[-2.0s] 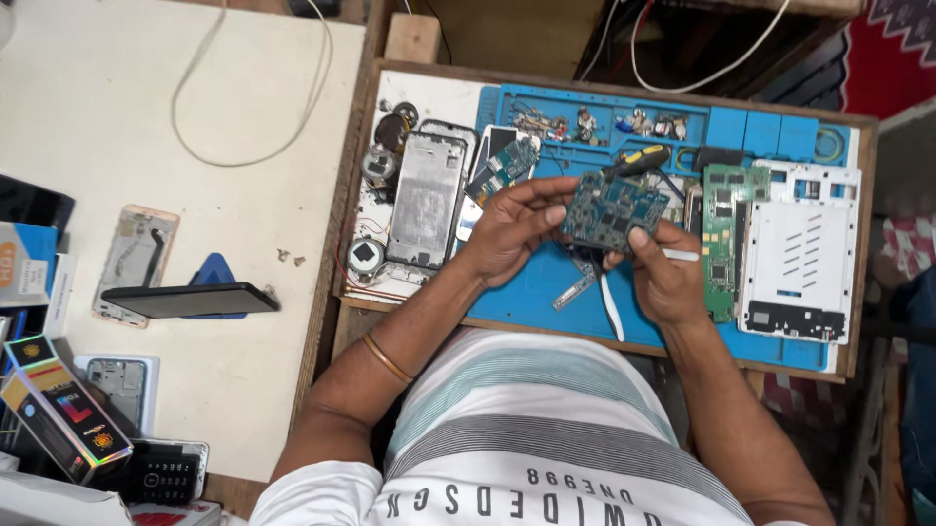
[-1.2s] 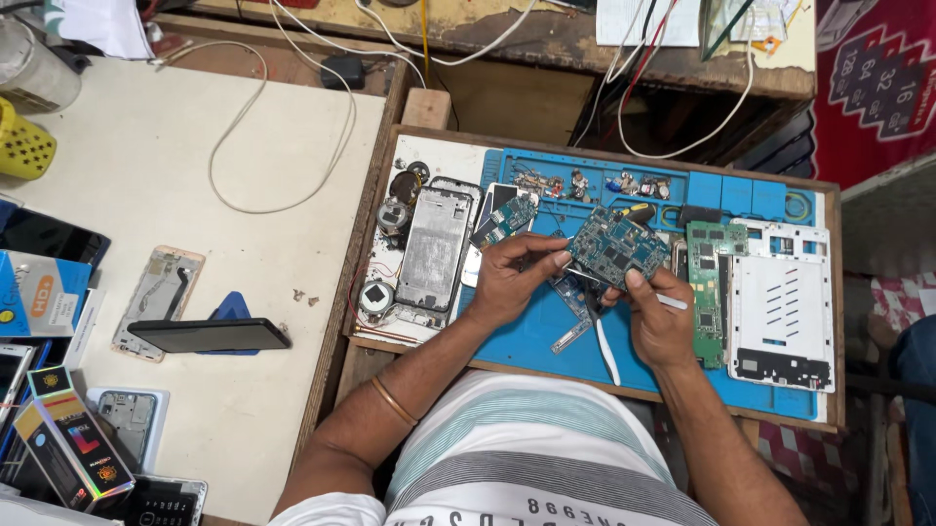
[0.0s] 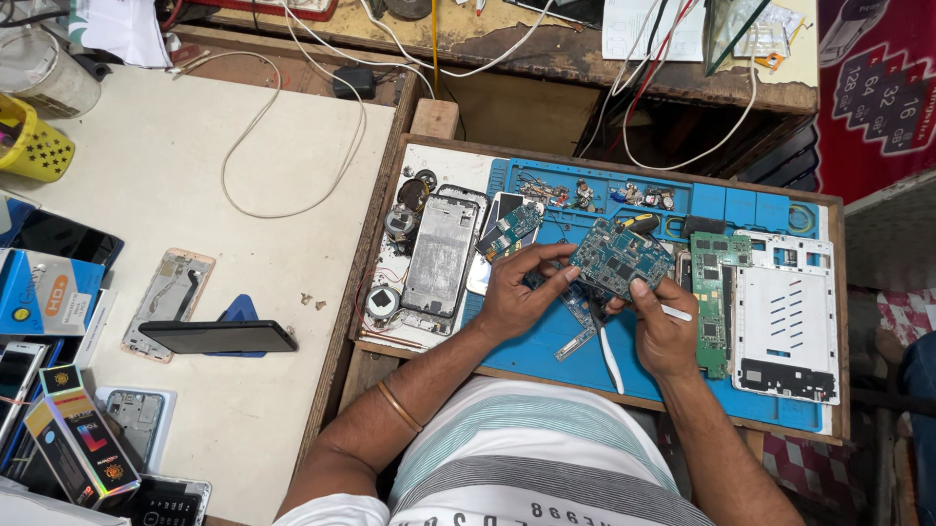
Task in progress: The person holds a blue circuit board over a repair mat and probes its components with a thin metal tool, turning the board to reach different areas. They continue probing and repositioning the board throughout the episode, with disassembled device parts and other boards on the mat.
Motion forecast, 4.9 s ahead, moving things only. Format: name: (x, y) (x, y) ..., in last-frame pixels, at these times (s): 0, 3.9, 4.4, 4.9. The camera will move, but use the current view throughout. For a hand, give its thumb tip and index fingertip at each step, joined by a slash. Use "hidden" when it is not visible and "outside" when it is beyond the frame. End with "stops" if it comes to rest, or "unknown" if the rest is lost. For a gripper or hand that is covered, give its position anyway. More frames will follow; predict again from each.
blue circuit board: (622, 260) (598, 264) (604, 272) (580, 252)
thin metal tweezers: (667, 308) (645, 316) (657, 315) (637, 307)
left hand: (573, 276)/(573, 248) (315, 508)/outside (584, 327)/(572, 205) (583, 295)/(572, 218)
right hand: (639, 285)/(619, 281) (617, 290)/(599, 286) (635, 288)/(612, 283) (623, 297)/(620, 292)

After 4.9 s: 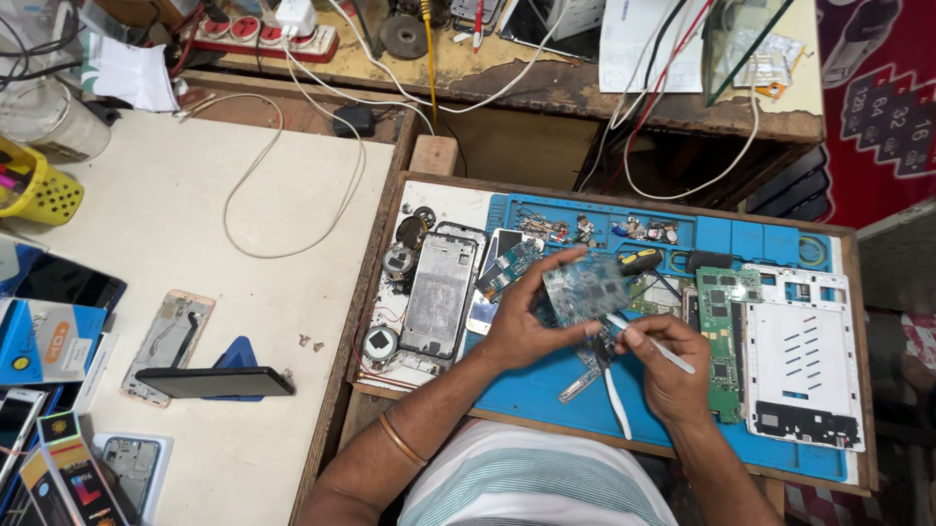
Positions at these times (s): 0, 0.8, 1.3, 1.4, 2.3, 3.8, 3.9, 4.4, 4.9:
blue circuit board: (588, 289) (575, 281) (579, 287) (581, 288) (586, 280) (595, 287) (597, 292) (605, 304) (604, 304)
thin metal tweezers: (651, 343) (650, 325) (654, 332) (656, 332) (648, 332) (641, 333) (631, 332) (628, 339) (623, 340)
left hand: (593, 333)/(579, 254) (579, 316)/(574, 248) (582, 322)/(577, 254) (583, 323)/(579, 255) (590, 318)/(581, 247) (596, 326)/(588, 252) (597, 332)/(592, 257) (599, 344)/(601, 270) (598, 345)/(602, 273)
right hand: (635, 333)/(633, 328) (646, 330)/(639, 309) (649, 332)/(644, 317) (651, 331)/(647, 315) (643, 328)/(633, 312) (637, 332)/(626, 317) (628, 333)/(623, 317) (618, 339)/(618, 325) (615, 342)/(612, 329)

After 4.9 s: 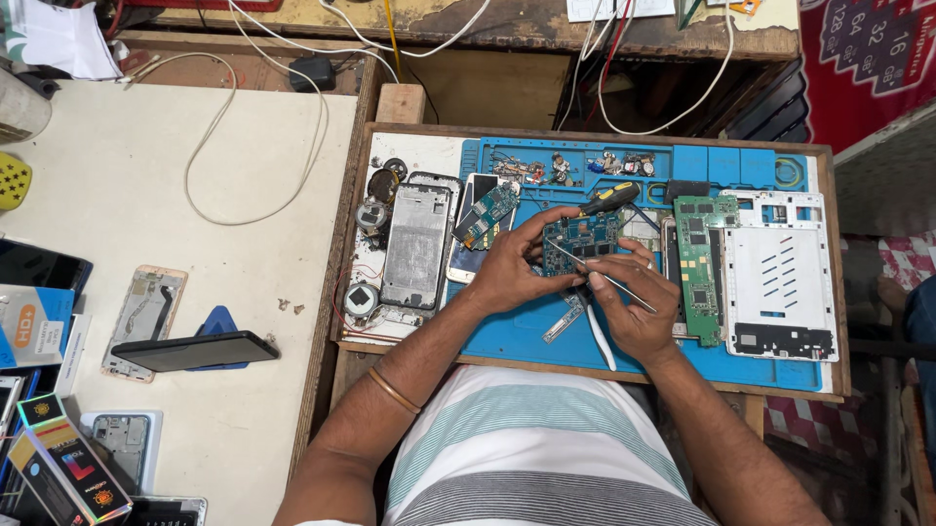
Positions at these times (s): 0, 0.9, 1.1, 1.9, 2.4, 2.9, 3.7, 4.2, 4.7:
blue circuit board: (581, 243) (575, 244) (574, 242) (574, 243) (579, 244) (581, 245) (547, 228) stops
thin metal tweezers: (601, 276) (623, 265) (621, 265) (617, 266) (606, 274) (601, 276) (642, 264) stops
left hand: (577, 284)/(577, 211) (577, 281)/(571, 209) (575, 280)/(570, 208) (575, 282)/(571, 208) (577, 283)/(575, 212) (578, 283)/(577, 211) (554, 265)/(539, 193) (553, 261)/(542, 194) (558, 258)/(542, 187)
right hand: (594, 279)/(590, 267) (614, 261)/(612, 250) (613, 262)/(611, 249) (610, 265)/(608, 254) (593, 274)/(590, 264) (592, 275)/(589, 266) (624, 259)/(630, 243) (628, 259)/(626, 250) (626, 262)/(620, 248)

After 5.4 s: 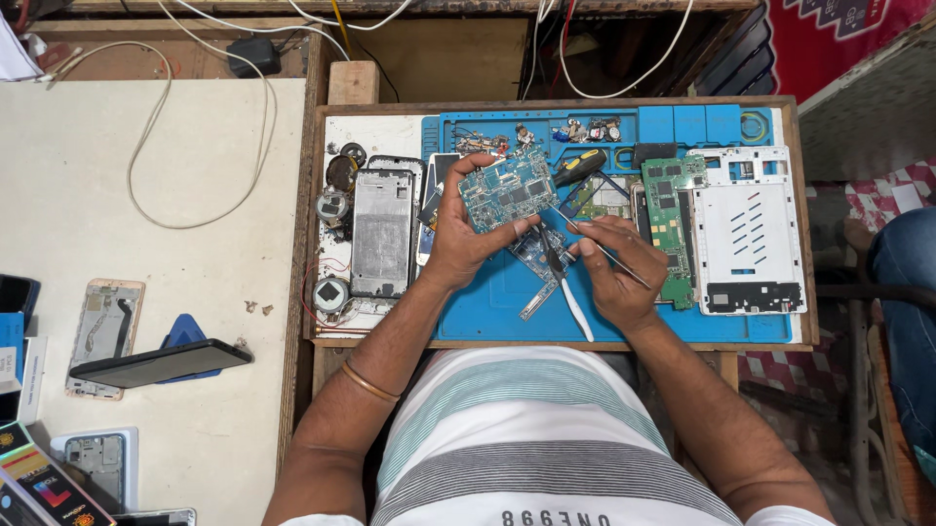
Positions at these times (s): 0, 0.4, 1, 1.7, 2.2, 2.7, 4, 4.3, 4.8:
blue circuit board: (507, 190) (509, 192) (509, 191) (510, 189) (511, 202) (523, 225) (544, 227) stops
thin metal tweezers: (601, 248) (601, 247) (599, 245) (603, 237) (617, 237) (609, 249) (622, 243) stops
left hand: (524, 226)/(494, 161) (527, 228)/(494, 169) (530, 229)/(495, 169) (528, 222)/(504, 152) (522, 226)/(507, 170) (528, 262)/(522, 192) (542, 272)/(538, 192) (542, 278)/(541, 199) (541, 279)/(542, 192)
right hand: (582, 242)/(581, 227) (583, 243)/(581, 226) (584, 240)/(580, 221) (590, 234)/(579, 219) (601, 232)/(588, 213) (584, 234)/(573, 229) (589, 225)/(582, 239) stops

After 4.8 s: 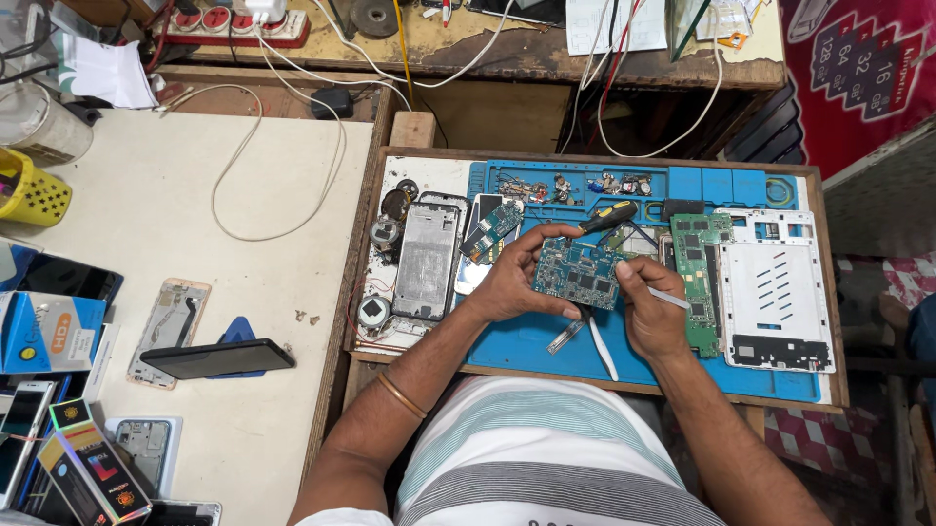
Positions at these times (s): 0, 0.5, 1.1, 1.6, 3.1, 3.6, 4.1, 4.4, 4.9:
blue circuit board: (578, 272) (580, 274) (561, 246) stops
thin metal tweezers: (655, 292) (656, 292) (650, 266) (648, 271) (630, 281) (617, 285) stops
left hand: (574, 317)/(580, 235) (576, 319)/(583, 236) (574, 281)/(558, 216) (573, 282)/(551, 218) (573, 280)/(554, 214) (573, 285)/(553, 219) stops
right hand: (624, 267)/(616, 282) (627, 267)/(617, 282) (633, 260)/(631, 243) (658, 269)/(626, 247) (622, 280)/(614, 266) (607, 288)/(605, 272) stops

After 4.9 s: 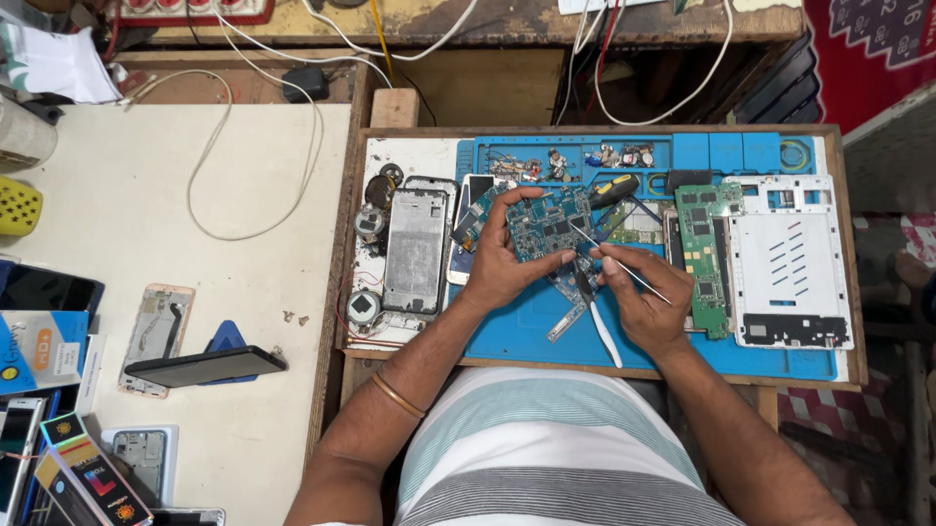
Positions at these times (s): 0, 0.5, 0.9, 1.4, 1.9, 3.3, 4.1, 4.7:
blue circuit board: (551, 225) (547, 222) (545, 220) (562, 235) (572, 251) (547, 215) (555, 220) (547, 212)
thin metal tweezers: (620, 264) (624, 267) (623, 273) (645, 264) (650, 279) (641, 258) (624, 264) (655, 259)
left hand: (568, 259)/(541, 195) (566, 256)/(539, 192) (564, 252)/(537, 190) (571, 274)/(559, 203) (575, 292)/(574, 215) (560, 253)/(527, 187) (569, 253)/(538, 188) (563, 245)/(531, 182)
right hand: (606, 264)/(603, 246) (612, 264)/(605, 249) (613, 267)/(605, 258) (621, 251)/(604, 240) (609, 255)/(599, 278) (625, 256)/(620, 241) (611, 263)/(604, 243) (636, 250)/(624, 234)

